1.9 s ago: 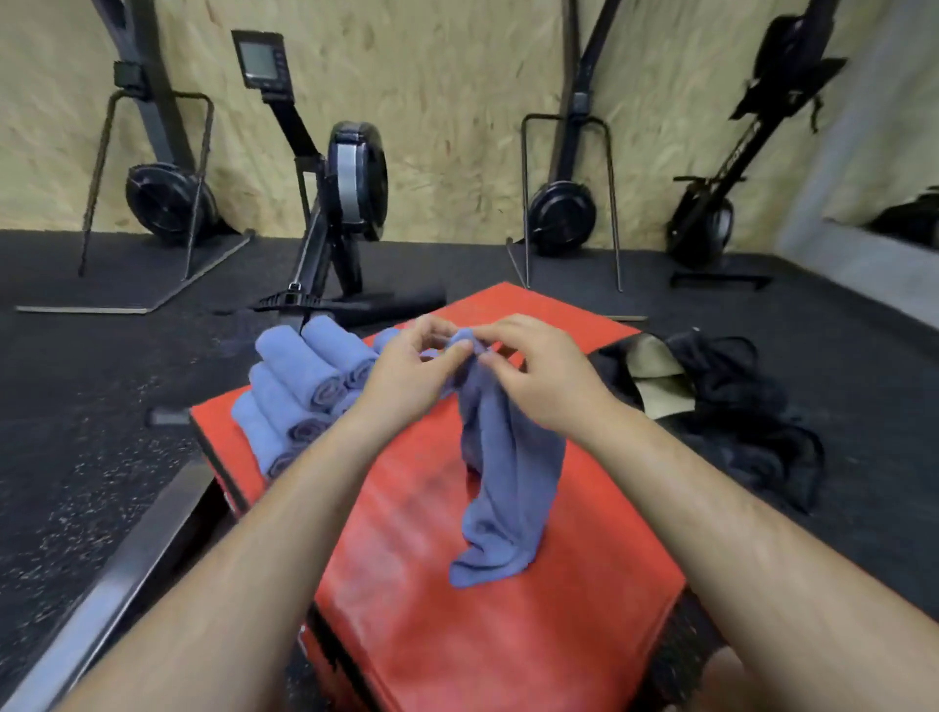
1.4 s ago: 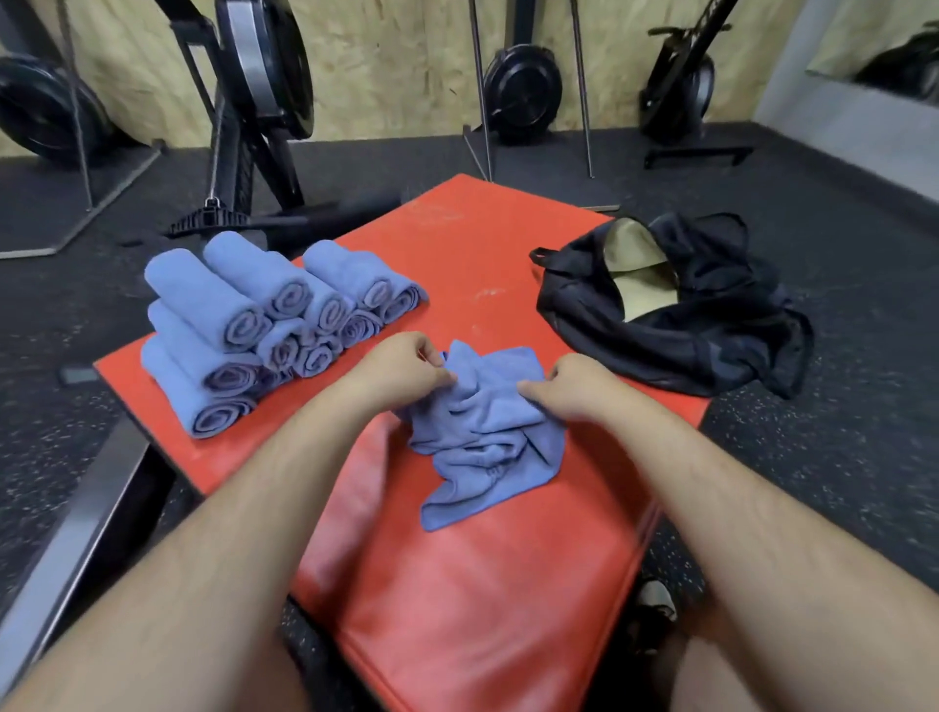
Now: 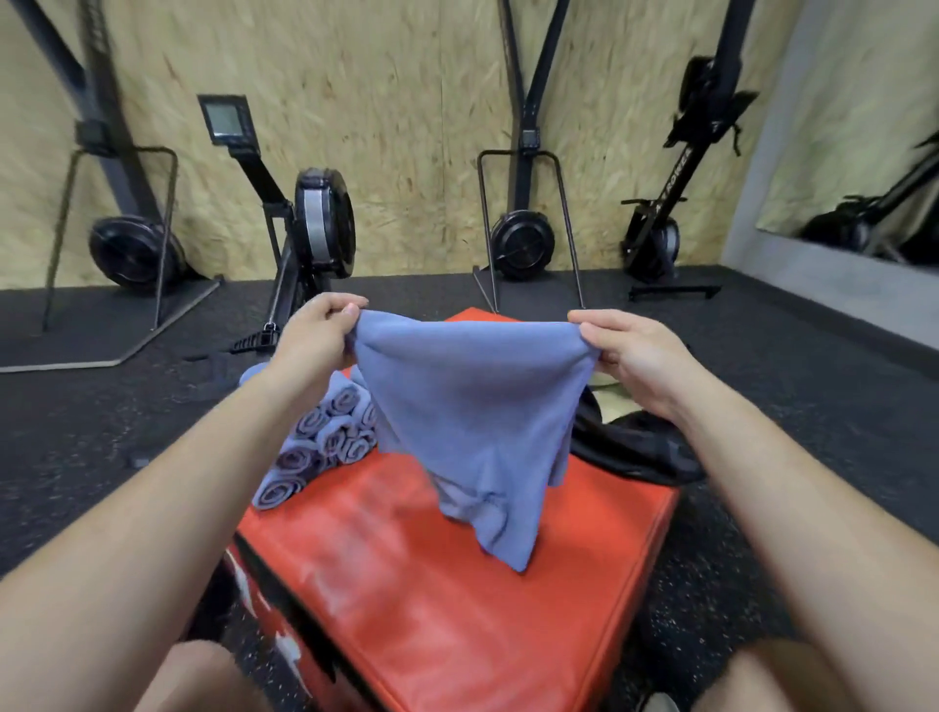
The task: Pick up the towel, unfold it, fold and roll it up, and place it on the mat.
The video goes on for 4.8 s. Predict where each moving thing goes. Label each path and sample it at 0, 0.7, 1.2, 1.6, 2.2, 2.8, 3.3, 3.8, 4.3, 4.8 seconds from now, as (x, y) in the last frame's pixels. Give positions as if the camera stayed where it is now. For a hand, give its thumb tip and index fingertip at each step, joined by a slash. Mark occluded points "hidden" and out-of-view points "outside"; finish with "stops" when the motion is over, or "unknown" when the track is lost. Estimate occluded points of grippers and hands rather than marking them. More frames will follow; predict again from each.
blue gym towel: (477, 411) (466, 375) (473, 423) (472, 379) (479, 507) (482, 546) (482, 566) (480, 568) (481, 566) (481, 544)
left hand: (353, 305)/(369, 306) (335, 244)/(332, 212) (368, 292)/(363, 299) (386, 339)/(384, 342) (398, 570)/(397, 560) (472, 590)/(449, 549) (464, 520)/(448, 496) (425, 483)/(423, 477) (410, 474)/(405, 474) (410, 447)/(402, 451)
right hand: (581, 333)/(568, 322) (619, 226)/(604, 221) (585, 302)/(574, 306) (579, 358)/(567, 354) (563, 571)/(563, 561) (516, 600)/(530, 549) (505, 529)/(512, 491) (516, 478)/(517, 468) (541, 475)/(546, 464) (549, 449)/(562, 455)

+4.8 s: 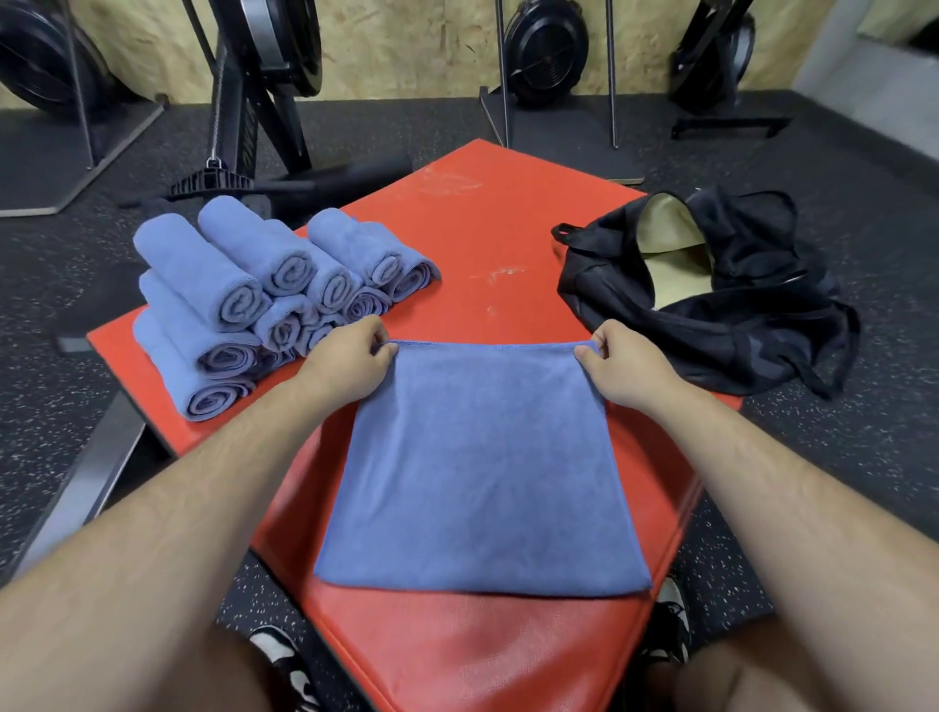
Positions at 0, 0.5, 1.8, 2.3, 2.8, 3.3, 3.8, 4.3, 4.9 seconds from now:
blue gym towel: (486, 467) (483, 469) (501, 263) (489, 460) (485, 417) (483, 404) (479, 404) stops
left hand: (392, 341)/(380, 347) (396, 351)/(389, 353) (338, 236)/(337, 242) (357, 444)/(348, 444) (376, 359)/(371, 362) (382, 354)/(375, 359) (471, 399)/(473, 371) (430, 392)/(421, 355) (438, 412)/(439, 400)
right hand: (582, 347)/(599, 356) (563, 354)/(575, 358) (674, 247)/(667, 246) (636, 448)/(635, 446) (592, 360)/(592, 365) (581, 355)/(580, 359) (482, 398)/(483, 358) (523, 391)/(538, 353) (497, 417)/(473, 401)

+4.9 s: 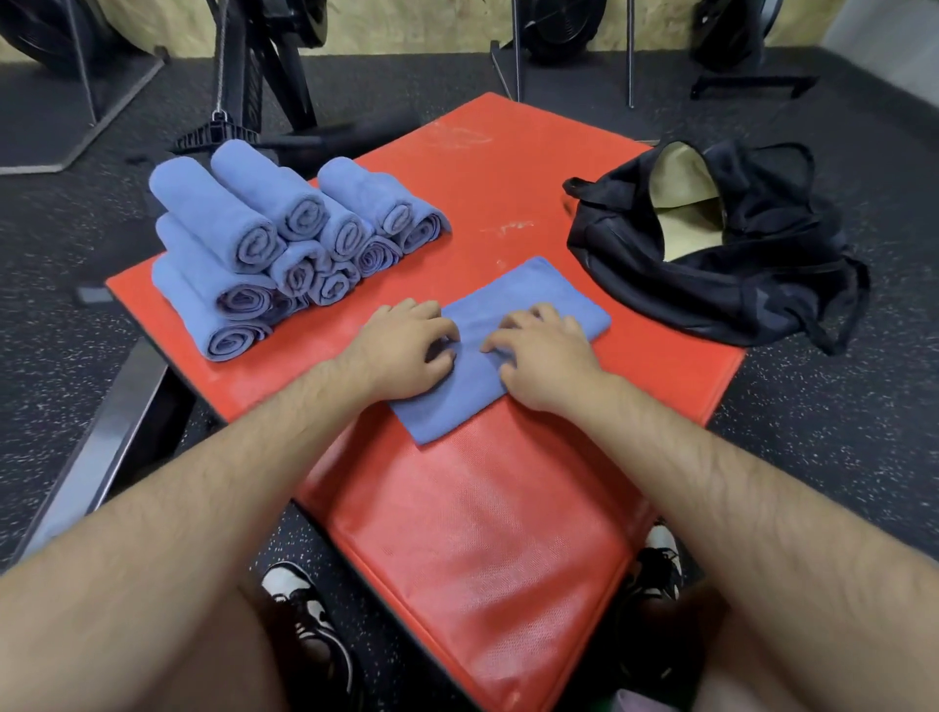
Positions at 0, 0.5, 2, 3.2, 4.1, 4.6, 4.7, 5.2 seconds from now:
blue gym towel: (484, 352) (496, 364) (494, 374) (496, 375) (494, 387) (494, 373) (492, 370) (509, 394)
left hand: (448, 355)/(449, 345) (493, 449)/(488, 438) (445, 433)/(462, 424) (443, 410)/(461, 409) (451, 426)/(464, 409) (464, 423)/(464, 378) (462, 417)/(466, 373) (478, 410)/(500, 386)
right hand: (505, 361)/(482, 347) (527, 415)/(515, 424) (551, 434)/(534, 422) (551, 414)/(531, 406) (548, 420)/(535, 421) (542, 416)/(531, 381) (547, 409)/(529, 375) (535, 412)/(534, 390)

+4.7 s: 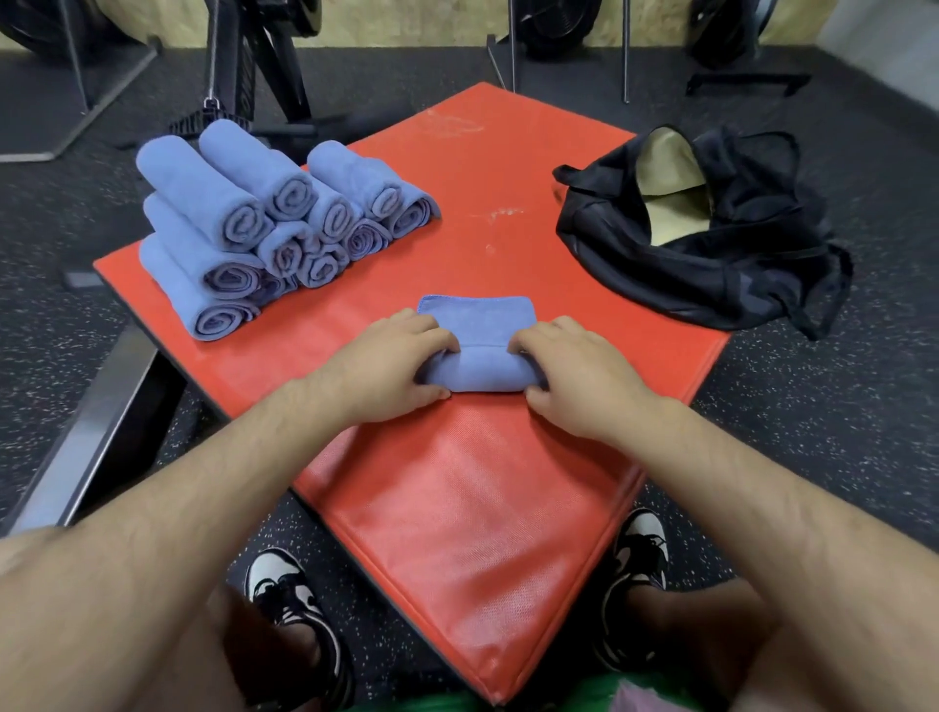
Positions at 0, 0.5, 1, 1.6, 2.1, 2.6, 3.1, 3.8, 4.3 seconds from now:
blue gym towel: (478, 349) (494, 372) (485, 353) (483, 314) (475, 192) (453, 160) (364, 152) (294, 111) (309, 149)
left hand: (448, 395)/(452, 352) (462, 385)/(484, 363) (459, 347)/(475, 339) (452, 344)/(469, 283) (446, 204)/(441, 159) (431, 170)/(400, 118) (368, 156)/(315, 81) (275, 140)/(256, 107) (288, 183)/(272, 155)
right hand: (532, 388)/(515, 355) (520, 390)/(520, 369) (508, 358)/(504, 334) (522, 333)/(502, 299) (521, 208)/(528, 155) (497, 204)/(489, 149) (419, 167)/(433, 138) (323, 132)/(324, 100) (337, 167)/(347, 156)

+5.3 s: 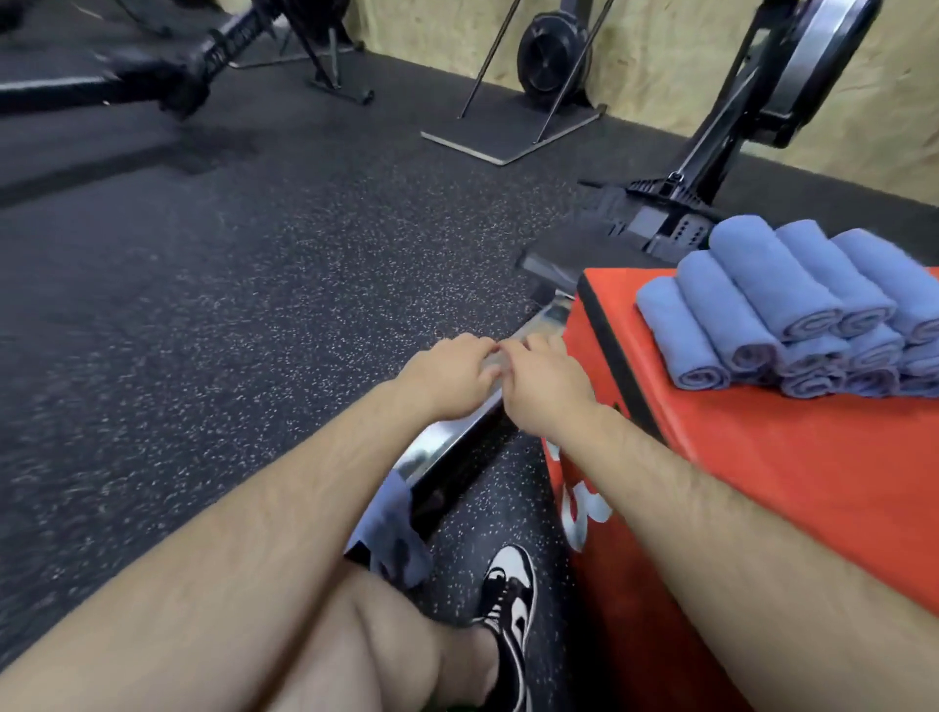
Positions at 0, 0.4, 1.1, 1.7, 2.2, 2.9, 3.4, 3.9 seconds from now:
blue gym towel: (387, 529) (387, 529) (516, 376) (929, 463) outside outside outside outside
left hand: (497, 366)/(493, 356) (384, 444)/(395, 400) (512, 310)/(485, 318) outside outside outside outside outside
right hand: (511, 370)/(505, 344) (371, 463)/(386, 459) (521, 325)/(534, 327) outside outside outside outside outside

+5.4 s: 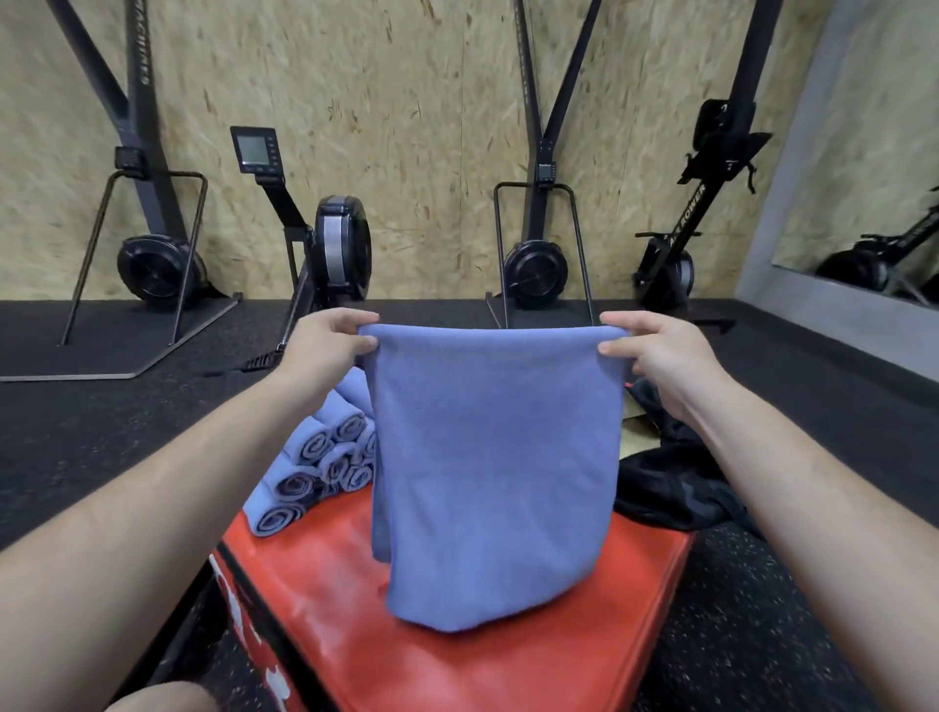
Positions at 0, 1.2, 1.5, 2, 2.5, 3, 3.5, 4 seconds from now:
blue gym towel: (493, 470) (485, 531) (484, 554) (485, 565) (486, 611) (485, 623) (485, 613) (485, 609)
left hand: (372, 341)/(377, 319) (379, 556)/(371, 566) (400, 550)/(390, 578) (438, 616)/(433, 576) (461, 534)/(458, 523) (462, 495)/(462, 470) (478, 518)/(492, 478) (443, 494)/(414, 499)
right hand: (603, 353)/(601, 322) (600, 592)/(602, 595) (577, 604)/(589, 623) (553, 633)/(542, 596) (550, 534)/(543, 519) (553, 498)/(549, 489) (554, 514)/(567, 522) (596, 509)/(605, 521)

